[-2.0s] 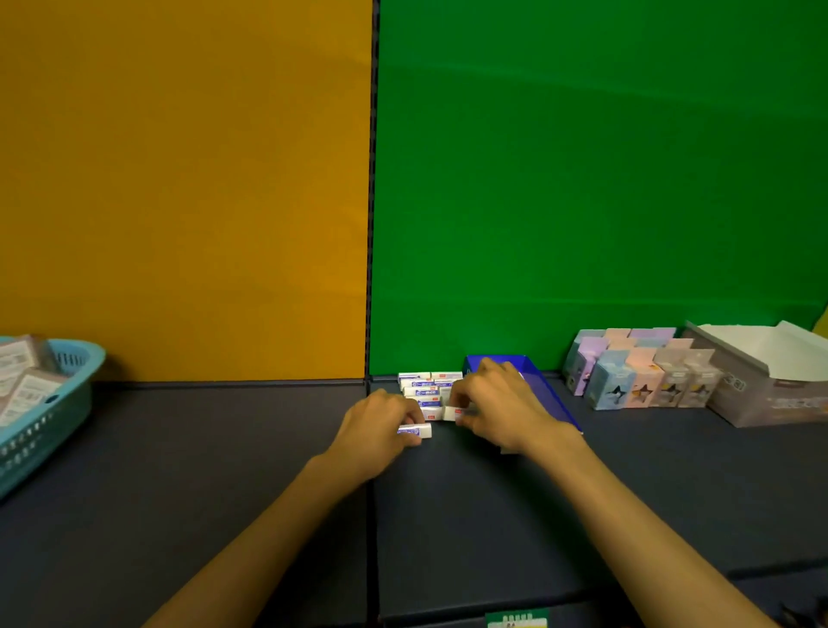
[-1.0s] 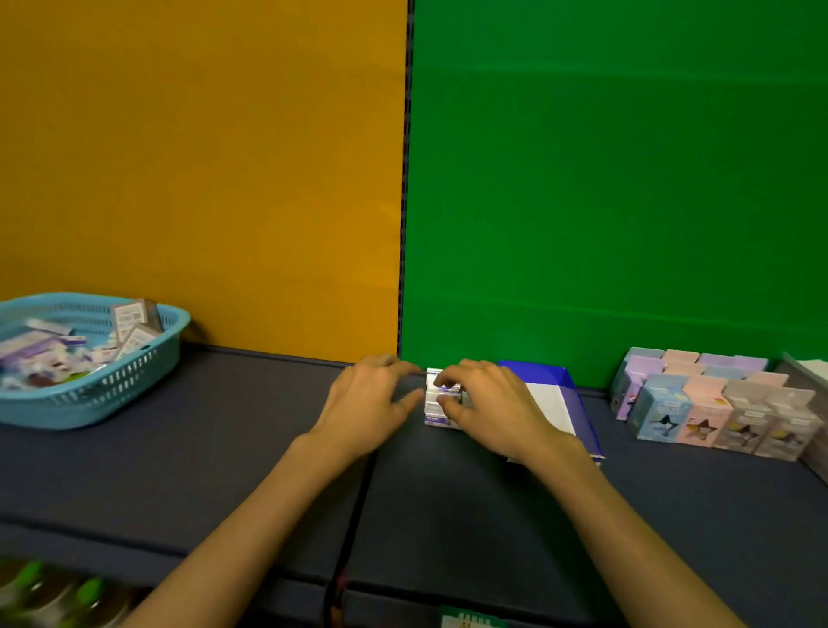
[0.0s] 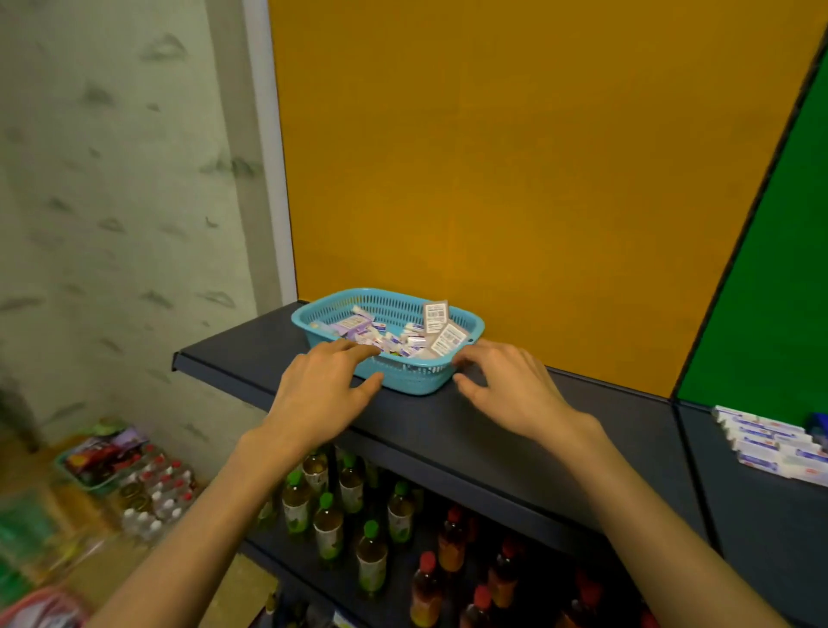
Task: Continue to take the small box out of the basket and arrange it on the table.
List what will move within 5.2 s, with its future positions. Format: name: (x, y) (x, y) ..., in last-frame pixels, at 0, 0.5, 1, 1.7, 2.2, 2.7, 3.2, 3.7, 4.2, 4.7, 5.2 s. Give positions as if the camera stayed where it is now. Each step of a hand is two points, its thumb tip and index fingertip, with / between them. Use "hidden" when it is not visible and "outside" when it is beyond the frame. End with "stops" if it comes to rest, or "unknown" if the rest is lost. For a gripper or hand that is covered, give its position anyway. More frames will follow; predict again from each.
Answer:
small white eraser box: hidden hidden hidden hidden hidden (341, 276) (368, 305) (512, 436) (693, 548) (760, 484) (785, 470)
small white eraser box: hidden hidden hidden (349, 327) (356, 319) (365, 306) (412, 341) (584, 518) outside outside outside
left hand: (383, 369)/(379, 340) (292, 326)/(296, 306) (314, 290)/(320, 282) (360, 304)/(361, 307) (361, 310)/(363, 311) (372, 292)/(379, 288) (401, 322)/(408, 318) (542, 458)/(554, 452) (704, 551)/(721, 547) (751, 488)/(761, 485) (757, 471)/(767, 465)
right hand: (454, 372)/(451, 358) (394, 333)/(397, 326) (375, 322)/(377, 319) (365, 347)/(377, 344) (374, 336)/(381, 333) (386, 325)/(391, 320) (429, 359)/(433, 348) (591, 540)/(596, 522) outside outside outside/(813, 464)

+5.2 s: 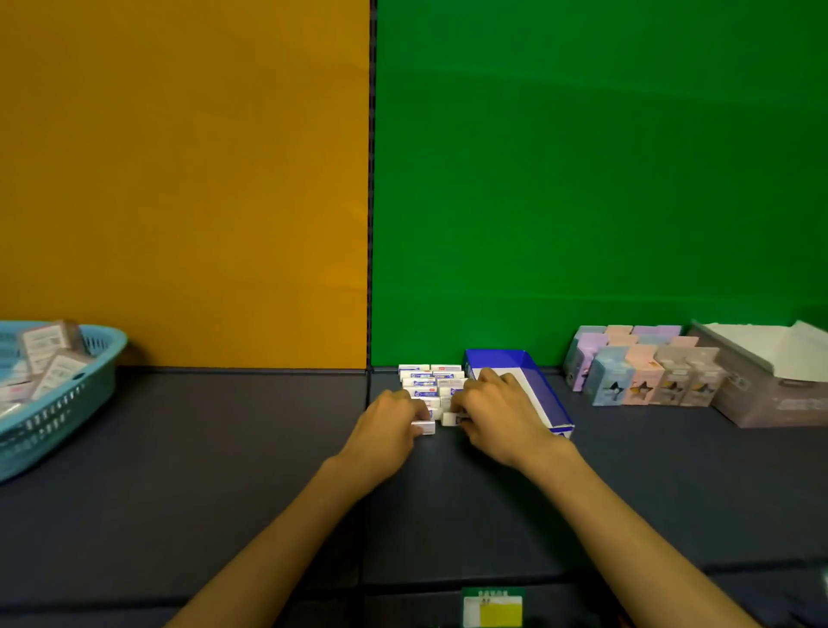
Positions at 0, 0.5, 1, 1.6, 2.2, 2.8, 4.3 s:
left hand: (421, 425)/(429, 415) (433, 416)/(431, 400) (369, 422)/(357, 390) outside outside outside outside
right hand: (465, 412)/(455, 403) (468, 408)/(461, 401) (386, 404)/(378, 394) (53, 475)/(60, 454) outside outside outside

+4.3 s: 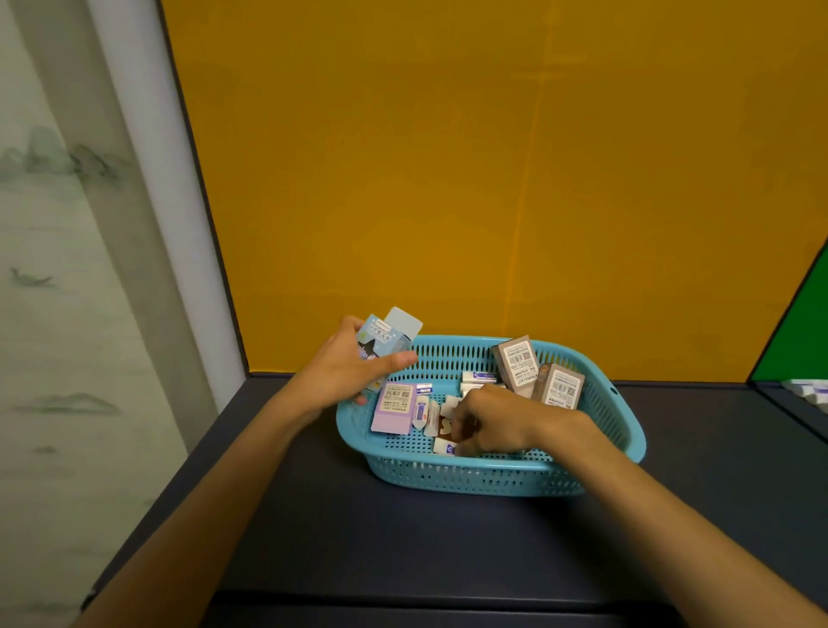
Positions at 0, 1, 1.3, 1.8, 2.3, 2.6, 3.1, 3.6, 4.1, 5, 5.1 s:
small white eraser box: (446, 447) (618, 430) (822, 518) outside outside outside outside outside outside stops
light blue carton with hang tab: (386, 338) (558, 389) (728, 451) outside outside outside outside outside outside stops
left hand: (415, 352)/(384, 336) (575, 392)/(558, 366) (769, 462)/(732, 430) outside outside outside outside outside outside outside outside
right hand: (455, 451)/(462, 443) (628, 442)/(620, 422) outside outside outside outside outside outside outside outside outside

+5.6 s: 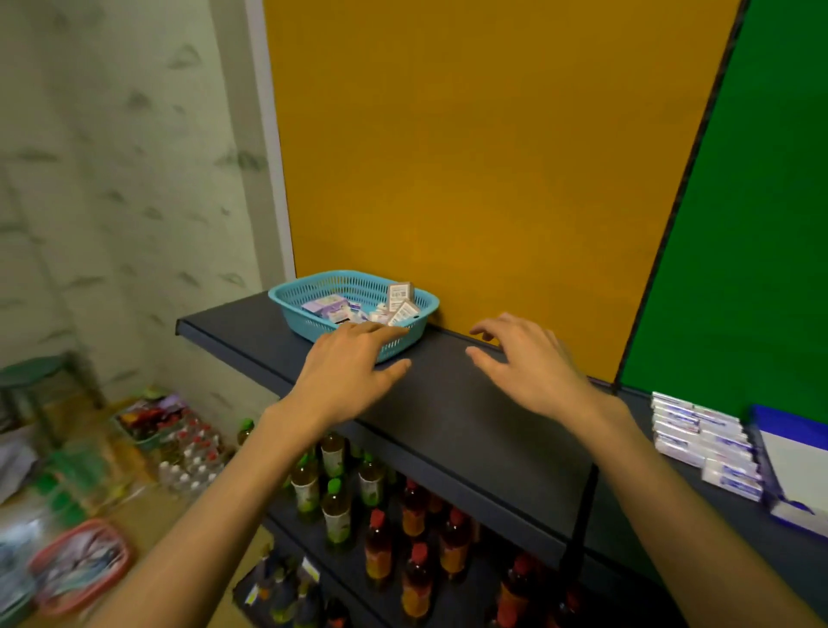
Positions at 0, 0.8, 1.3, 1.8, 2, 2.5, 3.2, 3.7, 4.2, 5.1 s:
small white eraser box: hidden hidden hidden hidden hidden (332, 316) (318, 277) (367, 340) (494, 492) (673, 457)
small white eraser box: hidden hidden hidden hidden hidden (339, 322) (328, 286) (400, 376) (528, 607) (728, 487)
left hand: (411, 356)/(405, 321) (293, 291)/(298, 273) (325, 296)/(335, 279) (340, 320)/(339, 309) (335, 322)/(348, 308) (331, 316)/(342, 314) (328, 284)/(335, 276) (376, 355)/(385, 345) (504, 503)/(516, 501) (673, 462)/(679, 448)
right hand: (464, 344)/(467, 323) (360, 289)/(365, 276) (371, 293)/(373, 287) (368, 318)/(363, 308) (366, 323)/(364, 314) (360, 340)/(363, 331) (350, 301)/(357, 294) (412, 393)/(422, 382) (542, 623)/(544, 603) (725, 500)/(729, 486)

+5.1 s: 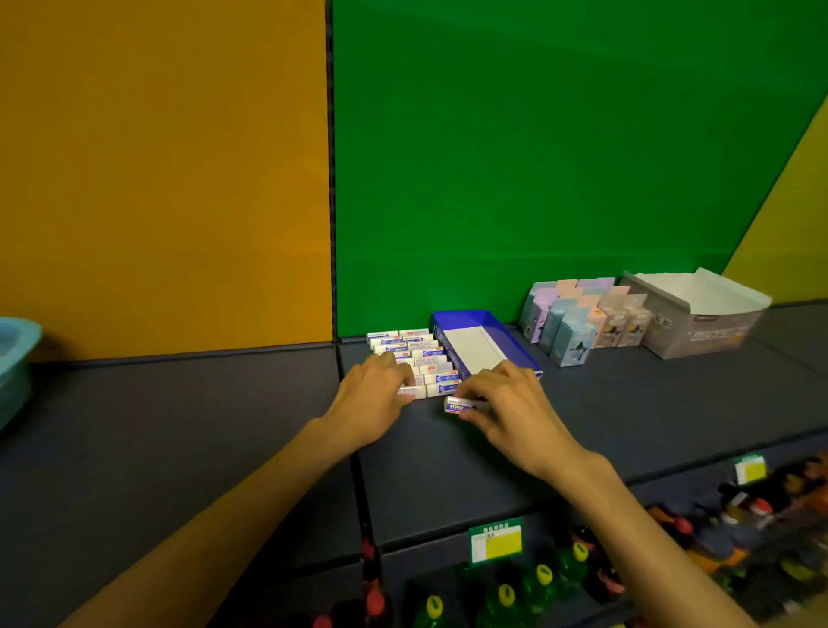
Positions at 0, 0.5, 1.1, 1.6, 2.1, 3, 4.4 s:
small white eraser box: (463, 405) (442, 395) stops
left hand: (412, 394)/(411, 379) (405, 372)/(398, 358) (342, 415)/(320, 384) (26, 564)/outside outside outside outside
right hand: (459, 411)/(456, 397) (443, 396)/(442, 381) (381, 406)/(367, 388) (146, 501)/(126, 466) outside outside outside

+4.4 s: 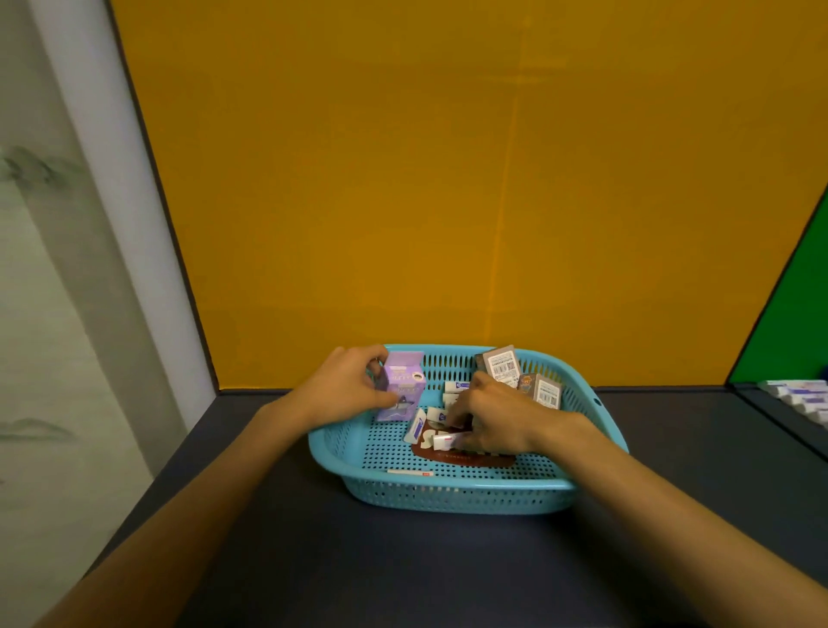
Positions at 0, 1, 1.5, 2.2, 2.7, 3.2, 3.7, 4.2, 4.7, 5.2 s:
small white eraser box: (448, 442) (574, 437) outside outside outside outside outside outside stops
purple carton with hang tab: (402, 386) (532, 399) outside outside outside outside outside outside outside outside
left hand: (399, 400)/(395, 376) (534, 393)/(528, 372) outside outside outside outside outside outside outside outside
right hand: (451, 442)/(444, 417) (578, 445)/(576, 431) outside outside outside outside outside outside outside outside

